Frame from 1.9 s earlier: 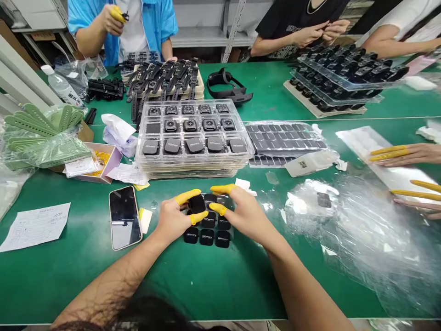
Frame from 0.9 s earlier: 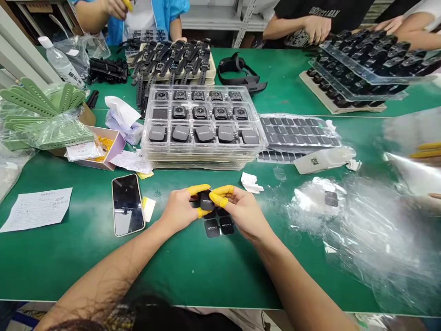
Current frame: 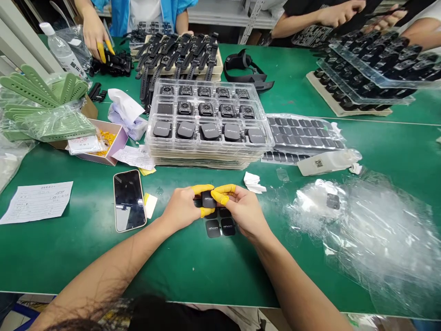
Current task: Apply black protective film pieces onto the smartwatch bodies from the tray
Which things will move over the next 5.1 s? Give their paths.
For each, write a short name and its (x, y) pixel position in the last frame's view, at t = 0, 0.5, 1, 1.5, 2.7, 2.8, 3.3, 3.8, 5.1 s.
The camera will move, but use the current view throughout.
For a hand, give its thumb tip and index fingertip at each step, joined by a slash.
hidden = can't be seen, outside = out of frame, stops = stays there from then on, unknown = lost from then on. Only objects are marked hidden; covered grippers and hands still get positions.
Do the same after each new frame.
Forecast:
black smartwatch body: (207, 200) (207, 199) (209, 196) (213, 174) (163, 108) stops
black smartwatch body: (185, 109) (185, 109) (185, 109) (185, 109) (185, 109) (185, 109) (184, 111) (214, 198) (206, 199)
black film piece: (209, 200) (208, 199) (209, 194) (213, 171) (163, 108) stops
left hand: (212, 211)/(215, 189) (212, 211)/(215, 190) (214, 201)/(218, 190) (198, 193)/(211, 184) (209, 192)/(211, 184) (209, 192)/(211, 184) (209, 193)/(211, 184) (217, 212)/(211, 179) (218, 212)/(211, 189)
right hand: (209, 195)/(215, 192) (206, 197)/(214, 194) (217, 186)/(213, 185) (214, 169)/(219, 161) (179, 110)/(187, 105) (185, 110)/(188, 104) (184, 109)/(188, 104) (209, 201)/(212, 188) (270, 194)/(270, 189)

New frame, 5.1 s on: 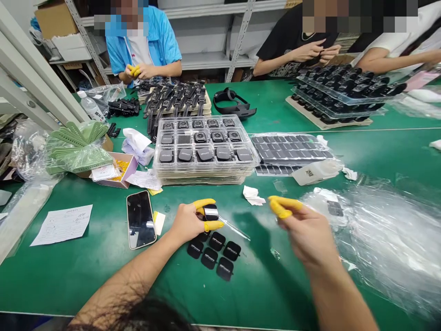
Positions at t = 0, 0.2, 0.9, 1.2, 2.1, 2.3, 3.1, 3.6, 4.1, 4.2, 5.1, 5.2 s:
black smartwatch body: (211, 213) (211, 212) (211, 214) (210, 216) (217, 222) (219, 222) (215, 216) (216, 219) (217, 218) (216, 218) (188, 136) (186, 140)
clear sheet of black film pieces: (216, 246) (216, 246) (216, 246) (216, 246) (216, 246) (237, 224) (224, 237) stops
small white wipe: (253, 196) (253, 196) (215, 213) (207, 218) (236, 194) stops
black film piece: hidden hidden hidden hidden hidden hidden (224, 219) (218, 219) (217, 218) (216, 218) (188, 135) (186, 140)
left hand: (223, 225)/(215, 204) (222, 225)/(216, 203) (218, 226)/(216, 204) (218, 225)/(216, 204) (221, 228)/(224, 212) (223, 231)/(225, 215) (220, 230)/(219, 207) (220, 232)/(221, 210) (221, 231)/(221, 210) (222, 231)/(220, 209) (211, 205)/(216, 207) (212, 205)/(217, 208)
right hand: (268, 205)/(269, 200) (291, 208)/(288, 204) (213, 209)/(207, 210) (213, 209)/(209, 209) (229, 209)/(218, 200) (228, 204)/(223, 203) (224, 216)/(228, 212) (216, 217)/(222, 213) (216, 216)/(222, 213) (220, 213)/(225, 205) (192, 137)/(191, 135) (191, 134)/(192, 133)

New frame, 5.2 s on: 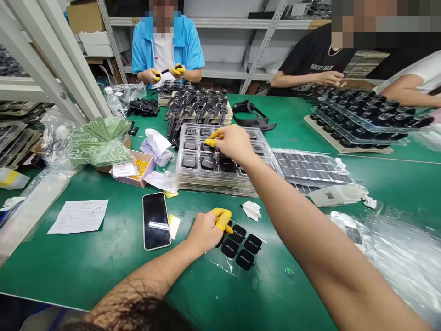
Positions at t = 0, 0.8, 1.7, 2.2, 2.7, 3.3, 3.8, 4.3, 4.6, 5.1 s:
black smartwatch body: hidden (233, 210) (226, 222) (227, 224) (227, 225) (216, 212) (219, 213) (224, 218) (227, 223) (228, 226)
clear sheet of black film pieces: (234, 247) (234, 247) (234, 247) (234, 247) (234, 247) (234, 247) (240, 221) (249, 243) stops
small white wipe: (252, 211) (252, 211) (252, 211) (235, 221) (231, 222) hidden hidden (267, 203) stops
black film piece: hidden hidden hidden hidden hidden (250, 215) (250, 215) (254, 219) (233, 223) (233, 225)
left hand: (229, 215)/(232, 218) (244, 235)/(229, 205) (238, 236)/(230, 213) (235, 238)/(232, 216) (235, 236)/(233, 216) (228, 220)/(217, 200) (232, 223)/(220, 202) (234, 231)/(227, 208) (232, 236)/(231, 214) (232, 239)/(233, 216)
right hand: (212, 140)/(213, 139) (232, 209)/(236, 197) (275, 210)/(279, 206) (241, 219)/(234, 218) (231, 220)/(227, 222) (252, 223)/(249, 204) (250, 209)/(248, 206) (261, 215)/(255, 209) (233, 222)/(236, 219) (234, 223)/(237, 219)

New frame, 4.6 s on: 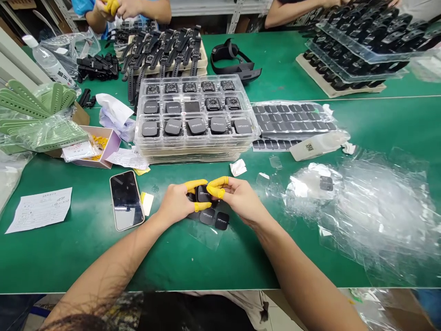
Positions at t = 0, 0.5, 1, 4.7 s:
black smartwatch body: (203, 193) (204, 196) (203, 196) (193, 105)
black film piece: (205, 193) (203, 196) (203, 196) (193, 105)
left hand: (207, 205)/(206, 184) (207, 207)/(209, 185) (209, 207)/(209, 185) (197, 179)/(205, 179)
right hand: (202, 193)/(209, 188) (202, 194)/(209, 189) (202, 193)/(209, 189) (231, 102)/(229, 101)

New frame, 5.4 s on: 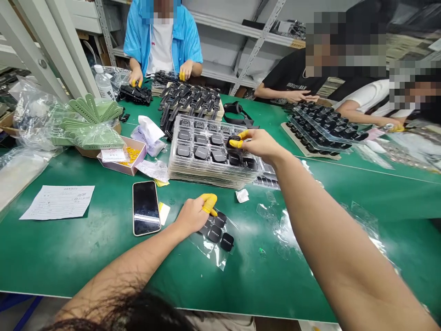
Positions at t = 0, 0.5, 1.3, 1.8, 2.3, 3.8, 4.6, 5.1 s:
black smartwatch body: (234, 142) (216, 205) (214, 206) (214, 206) (214, 208) (217, 211) (218, 209) (221, 206)
small white wipe: (242, 195) (242, 195) (242, 195) (239, 200) (217, 203) (241, 191) stops
left hand: (213, 199)/(218, 202) (221, 219)/(212, 194) (220, 217)/(214, 199) (220, 219)/(214, 201) (217, 220)/(215, 202) (217, 223)/(218, 204) (219, 222)/(218, 204) (207, 205)/(214, 204)
right hand: (226, 142)/(236, 140) (215, 205)/(214, 199) (258, 197)/(259, 196) (235, 199)/(236, 202) (217, 204)/(216, 208) (219, 207)/(221, 207) (217, 208)/(221, 201) (221, 207)/(219, 199)

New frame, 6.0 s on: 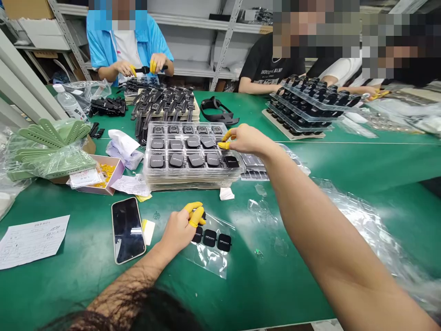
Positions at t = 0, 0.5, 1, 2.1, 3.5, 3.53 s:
black smartwatch body: (225, 141) (205, 214) (201, 217) (198, 206) stops
left hand: (202, 209)/(203, 207) (212, 230)/(201, 200) (204, 228)/(200, 202) (208, 217)/(192, 194) stops
right hand: (219, 148)/(223, 145) (206, 207)/(206, 197) (200, 213)/(198, 210) (246, 187)/(247, 180) (301, 229)/(297, 216) (299, 231)/(296, 218)

